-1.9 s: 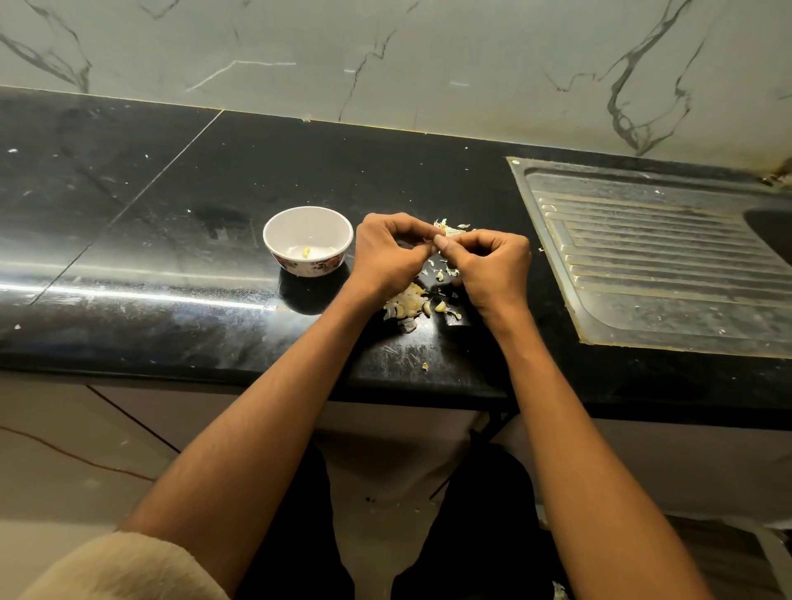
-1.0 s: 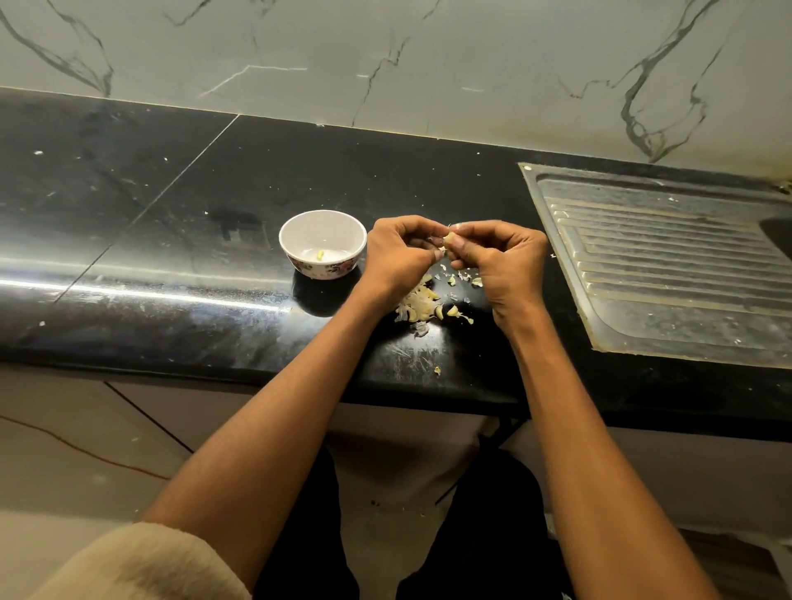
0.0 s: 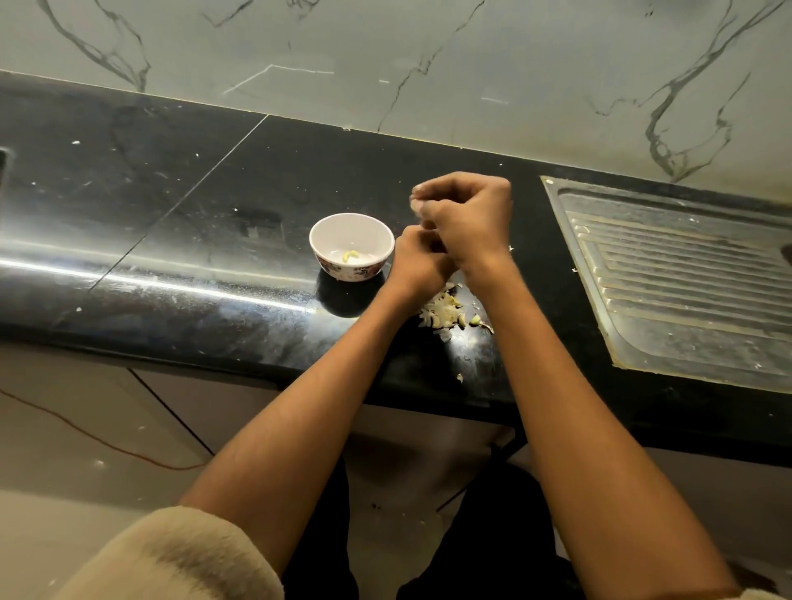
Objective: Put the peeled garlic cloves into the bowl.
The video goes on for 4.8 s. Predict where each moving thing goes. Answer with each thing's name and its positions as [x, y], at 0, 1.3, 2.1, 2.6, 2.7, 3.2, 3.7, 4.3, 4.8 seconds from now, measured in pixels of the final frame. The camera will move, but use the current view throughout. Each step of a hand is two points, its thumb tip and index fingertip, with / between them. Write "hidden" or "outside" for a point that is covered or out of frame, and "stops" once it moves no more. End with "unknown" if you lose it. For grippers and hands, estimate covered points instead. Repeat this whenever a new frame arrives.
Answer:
small garlic clove: hidden [471, 303] [478, 244] [476, 245] [476, 245] [473, 248] [476, 255] stops
left hand: [457, 259]/[464, 251] [451, 233]/[471, 227] [477, 255]/[474, 244] [471, 251]/[473, 246] [472, 246]/[472, 243] [467, 246]/[470, 244] [469, 256]/[474, 251] [462, 256]/[467, 252] [464, 252]/[467, 249]
right hand: [422, 210]/[419, 199] [475, 306]/[467, 284] [479, 246]/[487, 242] [477, 248]/[480, 250] [477, 248]/[481, 250] [475, 256]/[474, 255] stops

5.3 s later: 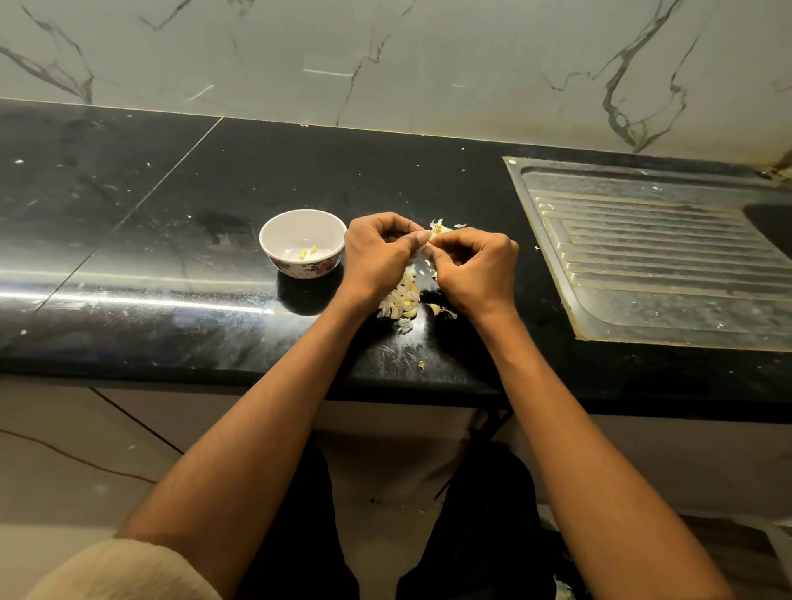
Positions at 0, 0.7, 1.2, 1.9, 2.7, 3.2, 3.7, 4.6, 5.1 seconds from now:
right hand: [427, 247]/[430, 240] [429, 247]/[433, 243] [434, 247]/[433, 250] [436, 242]/[437, 237] [436, 249]/[430, 251] [438, 251]/[436, 266] [443, 242]/[437, 242] [435, 247]/[432, 248] [426, 248]/[434, 252]

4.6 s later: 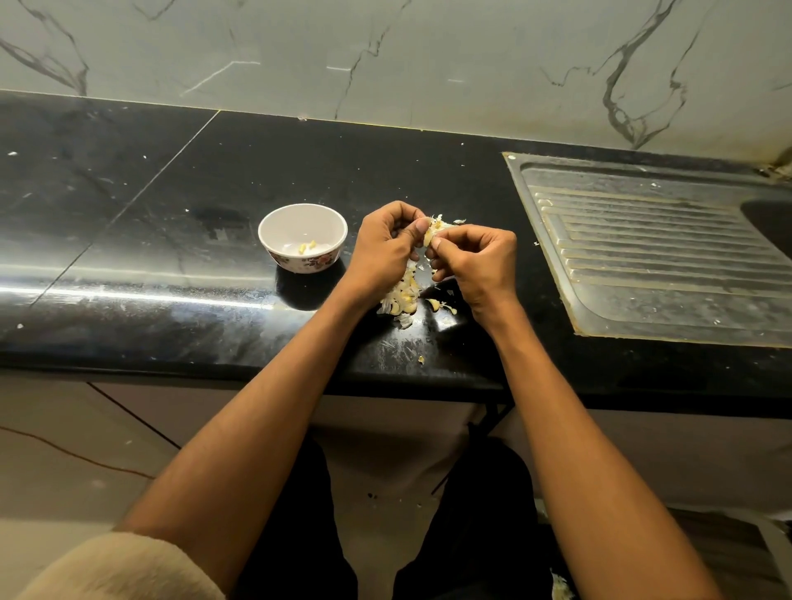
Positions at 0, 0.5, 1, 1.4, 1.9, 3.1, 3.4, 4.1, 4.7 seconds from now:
left hand: [421, 224]/[425, 229] [422, 220]/[424, 228] [414, 232]/[422, 211] [433, 236]/[438, 232] [424, 228]/[424, 230] [423, 229]/[426, 231] [424, 229]/[426, 232] [426, 233]/[431, 232] [426, 234]/[433, 227]
right hand: [435, 242]/[432, 243] [426, 243]/[434, 247] [434, 240]/[443, 244] [434, 245]/[440, 246] [435, 237]/[443, 237] [434, 244]/[429, 240] [434, 244]/[428, 244] [441, 239]/[433, 240] [452, 235]/[444, 236]

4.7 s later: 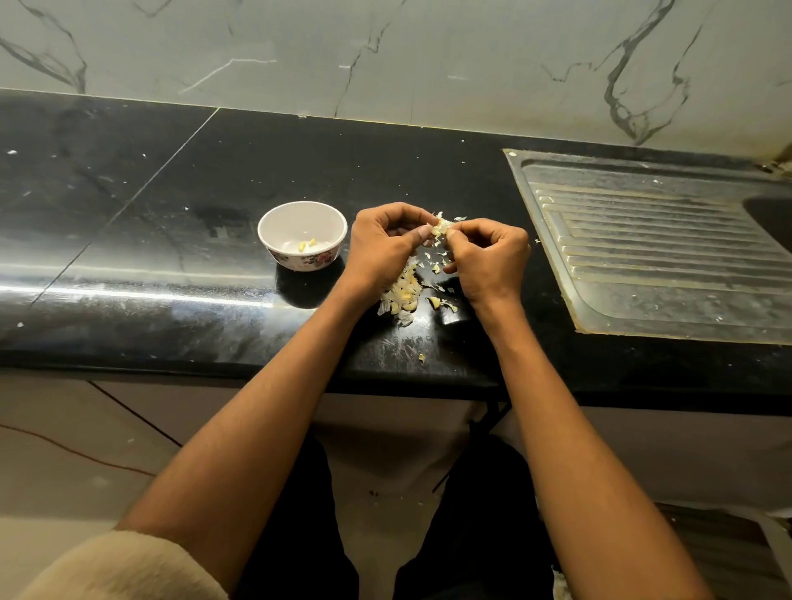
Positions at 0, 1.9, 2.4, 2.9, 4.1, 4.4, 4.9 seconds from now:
small garlic clove: [441, 231] [441, 222] [324, 205] [301, 244] hidden hidden hidden
left hand: [427, 232]/[433, 224] [411, 224]/[422, 213] [395, 217]/[404, 205] [406, 238]/[409, 226] [407, 228]/[422, 216] [430, 260]/[435, 248] [406, 281]/[424, 267]
right hand: [453, 232]/[444, 233] [444, 225]/[445, 222] [332, 203]/[307, 196] [376, 200]/[350, 189] [437, 305]/[418, 281] [453, 286]/[442, 267] [466, 270]/[455, 247]

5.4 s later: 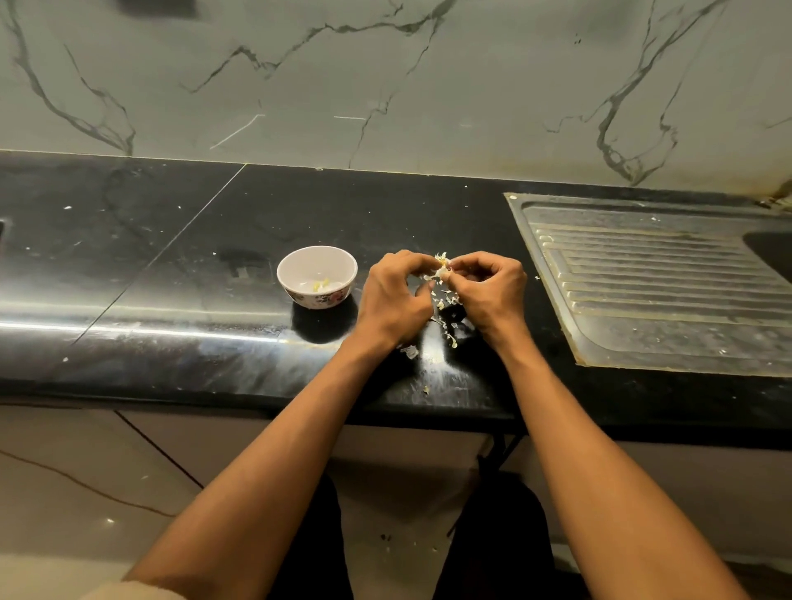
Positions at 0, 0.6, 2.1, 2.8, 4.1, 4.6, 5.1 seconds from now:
small garlic clove: [443, 272] [445, 279] [430, 280] [429, 283] [436, 276] [433, 276] [419, 272]
left hand: [428, 286]/[440, 269] [413, 298]/[433, 274] [424, 278]/[431, 286] [419, 285]/[421, 301] [426, 276]/[430, 269] [419, 275]/[428, 270] [410, 270]/[426, 270]
right hand: [445, 275]/[449, 268] [446, 278]/[449, 274] [435, 279]/[435, 273] [434, 288]/[434, 297] [438, 276]/[432, 276] [442, 276]/[436, 275] [450, 268]/[453, 294]

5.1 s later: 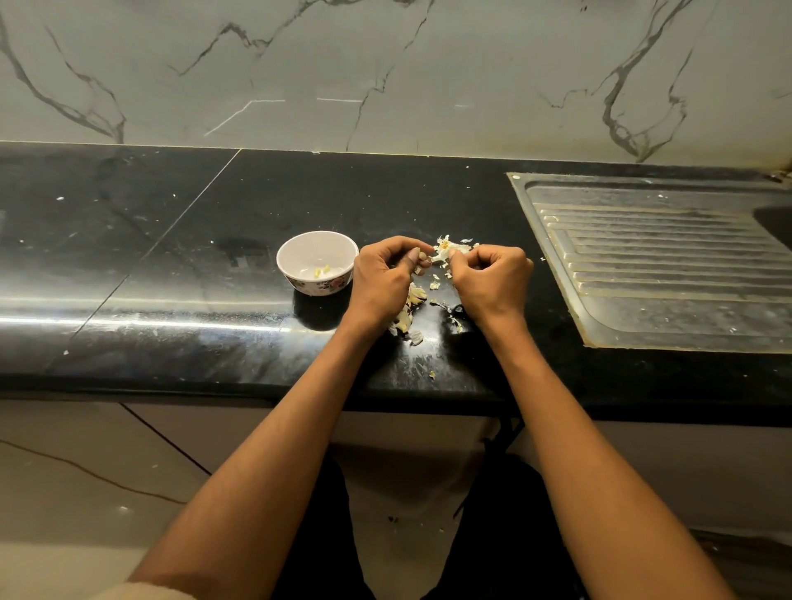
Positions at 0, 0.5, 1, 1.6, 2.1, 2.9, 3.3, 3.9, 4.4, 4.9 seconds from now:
small garlic clove: [422, 256] [426, 259] [428, 260] [434, 261] [430, 262] [433, 270] [436, 265] [434, 265] stops
left hand: [413, 254]/[429, 253] [415, 255]/[425, 252] [419, 261]/[425, 256] [425, 264]/[427, 259] [424, 269]/[427, 263] [427, 277]/[429, 274] [433, 266]/[433, 265] [427, 267]/[430, 269] [421, 261]/[426, 260] [419, 260]/[426, 258]
right hand: [454, 251]/[457, 277] [441, 261]/[440, 237] [426, 265]/[432, 258] [433, 263]/[437, 259] [436, 263]/[434, 261] [439, 272]/[434, 266] [433, 265]/[434, 263] [435, 269]/[431, 266] [435, 263]/[435, 266] [437, 261]/[435, 259]

